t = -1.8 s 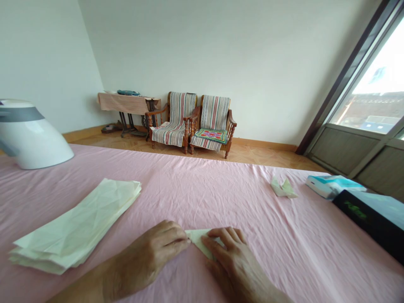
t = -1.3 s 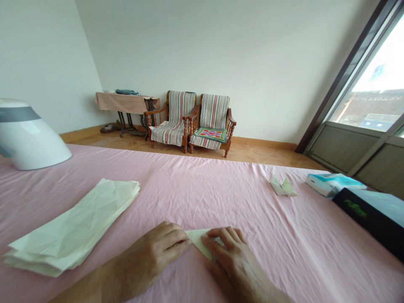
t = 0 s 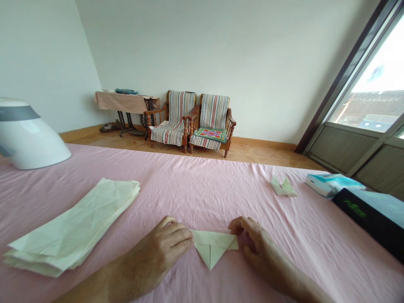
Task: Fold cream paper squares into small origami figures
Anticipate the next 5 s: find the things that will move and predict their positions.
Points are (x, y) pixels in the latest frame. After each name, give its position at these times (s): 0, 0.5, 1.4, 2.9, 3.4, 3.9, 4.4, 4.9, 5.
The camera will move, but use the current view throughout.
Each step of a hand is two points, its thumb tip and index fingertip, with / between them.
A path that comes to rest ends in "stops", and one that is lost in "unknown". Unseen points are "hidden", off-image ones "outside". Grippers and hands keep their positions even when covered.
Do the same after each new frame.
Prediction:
folded cream origami paper: (211, 246) (211, 248) (211, 248) (210, 249) (210, 248) (208, 249) (204, 237) (211, 227) (210, 228)
left hand: (182, 246)/(200, 249) (184, 248)/(202, 250) (185, 251)/(209, 250) (193, 240)/(194, 247) (189, 240)/(192, 235) (195, 233)/(195, 241) (190, 224)/(188, 237) (208, 243)/(204, 210) (212, 242)/(209, 215)
right hand: (248, 246)/(232, 236) (237, 238)/(231, 246) (235, 237)/(231, 233) (233, 239)/(232, 245) (235, 245)/(231, 245) (230, 245)/(228, 258) (228, 249)/(225, 264) (221, 247)/(221, 256) (216, 249)/(218, 258)

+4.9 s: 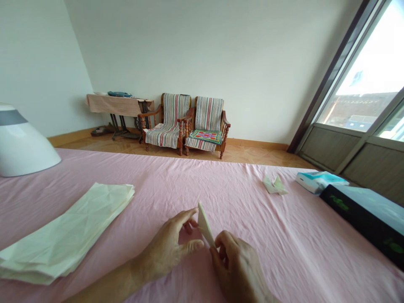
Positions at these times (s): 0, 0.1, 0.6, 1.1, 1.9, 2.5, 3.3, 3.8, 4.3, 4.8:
folded cream origami paper: (206, 226) (205, 228) (200, 228) (204, 234) (207, 243) stops
left hand: (203, 242)/(199, 211) (207, 241)/(204, 215) (205, 233)/(205, 217) (203, 239)/(207, 214) (189, 242)/(209, 231) (201, 251)/(206, 253) (201, 257)/(204, 260) (198, 254)/(205, 257) (199, 255)/(203, 259) (202, 257)/(211, 259)
right hand: (216, 245)/(216, 254) (211, 247)/(213, 256) (202, 245)/(208, 249) (211, 238)/(214, 229) (221, 241)/(213, 239) (217, 254)/(209, 257) (231, 257)/(216, 264) (227, 258)/(206, 260) (219, 262)/(205, 260) (213, 263)/(203, 265)

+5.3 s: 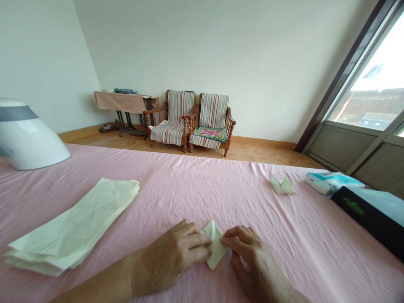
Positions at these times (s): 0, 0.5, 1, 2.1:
left hand: (203, 260)/(213, 262) (206, 258)/(212, 260) (207, 254)/(213, 254) (199, 235)/(198, 240)
right hand: (237, 256)/(219, 250) (232, 256)/(218, 236) (220, 258)/(213, 251) (226, 237)/(225, 244)

